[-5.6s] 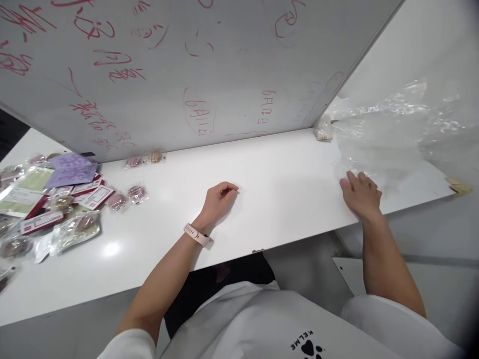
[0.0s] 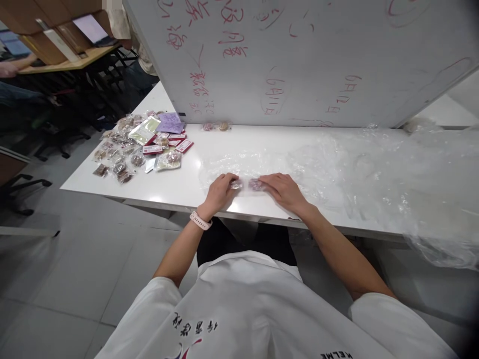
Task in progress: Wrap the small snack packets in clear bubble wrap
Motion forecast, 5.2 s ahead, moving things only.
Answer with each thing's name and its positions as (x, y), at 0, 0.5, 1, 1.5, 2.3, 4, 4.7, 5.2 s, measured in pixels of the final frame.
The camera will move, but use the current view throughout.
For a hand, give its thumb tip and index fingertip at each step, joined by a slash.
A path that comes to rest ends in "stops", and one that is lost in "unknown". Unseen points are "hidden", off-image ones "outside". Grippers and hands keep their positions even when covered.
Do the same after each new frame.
clear plastic wrap sheet: (245, 182) (243, 184) (232, 184) (256, 184) (252, 177) (243, 165) outside outside
left hand: (236, 185)/(238, 179) (235, 184)/(237, 182) (199, 181)/(186, 173) (263, 199)/(264, 182) (242, 192)/(243, 184) (243, 169)/(241, 162) (265, 152)/(264, 151) (266, 153)/(266, 155)
right hand: (265, 186)/(258, 181) (257, 182)/(251, 178) (251, 192)/(244, 184) (261, 199)/(252, 193) (286, 181)/(286, 181) (247, 160)/(247, 155) outside unknown

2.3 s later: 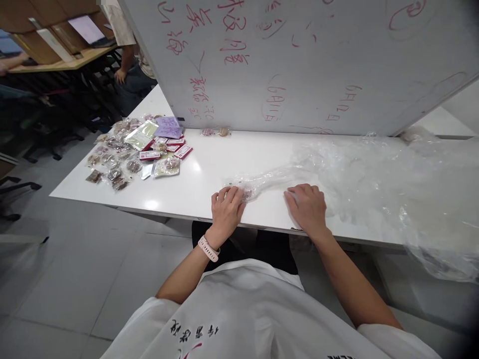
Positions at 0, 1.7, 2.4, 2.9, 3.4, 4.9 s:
clear plastic wrap sheet: (253, 185) (244, 172) outside outside (450, 100) hidden
clear plastic wrap sheet: hidden (316, 176) (316, 176) (316, 176) (316, 176) (257, 209)
left hand: (243, 200)/(244, 192) (244, 177)/(241, 169) (267, 159)/(265, 158) (267, 161)/(266, 162) (272, 164)/(272, 159) (233, 178)/(236, 174)
right hand: (288, 190)/(288, 189) (247, 167)/(248, 162) outside unknown

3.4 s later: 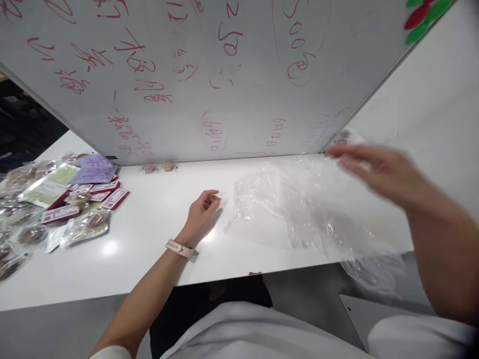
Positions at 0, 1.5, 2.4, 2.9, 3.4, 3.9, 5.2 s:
clear plastic wrap sheet: (269, 204) (204, 272) (184, 252) stops
green and silver flat pouch: (52, 186) (52, 186) (52, 186) (52, 186) (52, 186) (42, 174) (199, 219)
green and silver flat pouch: (88, 226) (88, 226) (88, 226) (92, 228) (99, 218) (31, 195) (199, 247)
red and white flat packet: (115, 198) (115, 198) (122, 199) (145, 198) stops
left hand: (220, 204)/(221, 197) (166, 242)/(173, 232) (129, 205)/(123, 196) (74, 225)/(71, 221) (66, 224)/(66, 203) outside (161, 214)/(161, 221)

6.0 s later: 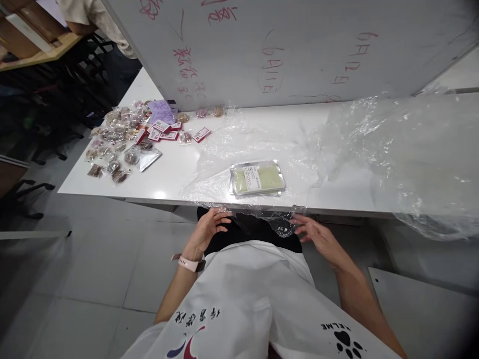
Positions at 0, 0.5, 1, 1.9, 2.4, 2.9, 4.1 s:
clear plastic wrap sheet: (254, 179) (257, 172) (255, 168) (259, 172) (262, 180) (262, 164) (258, 162)
green and silver flat pouch: (257, 177) (257, 175) (256, 171) (262, 175) (262, 184) (262, 166) (258, 163)
left hand: (217, 208)/(225, 214) (223, 176)/(233, 174) (252, 188)/(252, 164) (266, 195)/(262, 169) (263, 198)/(261, 179) (258, 171)/(249, 170) (262, 174)/(259, 155)
right hand: (303, 221)/(291, 221) (298, 164)/(278, 166) (263, 190)/(259, 165) (275, 150)/(278, 141) (312, 134)/(308, 141) (264, 173)/(260, 167) (256, 188)/(246, 179)

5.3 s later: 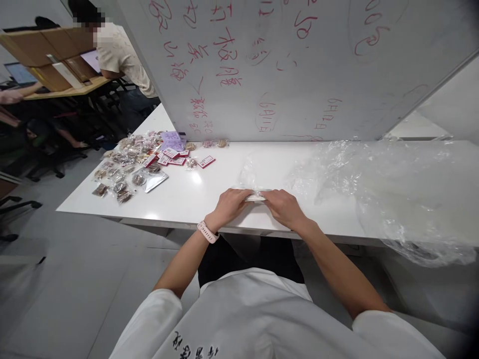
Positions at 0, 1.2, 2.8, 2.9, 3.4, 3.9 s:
clear plastic wrap sheet: (254, 193) (260, 198) (413, 133) (407, 140) stops
green and silver flat pouch: (254, 196) (261, 199) (416, 131) (412, 133) hidden hidden
clear plastic wrap sheet: hidden (329, 172) (329, 172) (329, 172) (322, 169) (307, 162)
left hand: (250, 199)/(254, 193) (267, 205)/(264, 185) (236, 203)/(241, 195) (237, 203)/(241, 196) (285, 207)/(277, 191) (229, 159)/(266, 162)
right hand: (266, 198)/(257, 195) (262, 193)/(251, 181) (439, 103)/(434, 99) (451, 99)/(449, 97) unknown

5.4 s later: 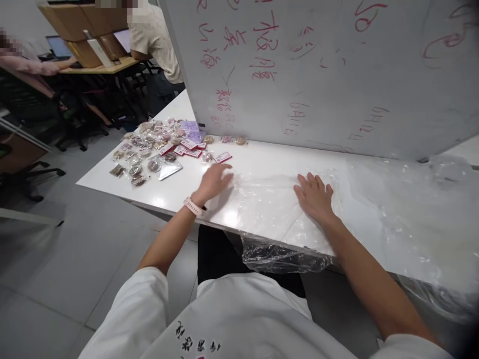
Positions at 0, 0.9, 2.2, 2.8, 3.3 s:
purple flat packet: (191, 131) (191, 131) (193, 131) (188, 121) (185, 123)
left hand: (230, 171)/(230, 166) (182, 180)/(181, 170) (197, 139)/(194, 133) (182, 120)/(178, 124) (185, 120)/(182, 123)

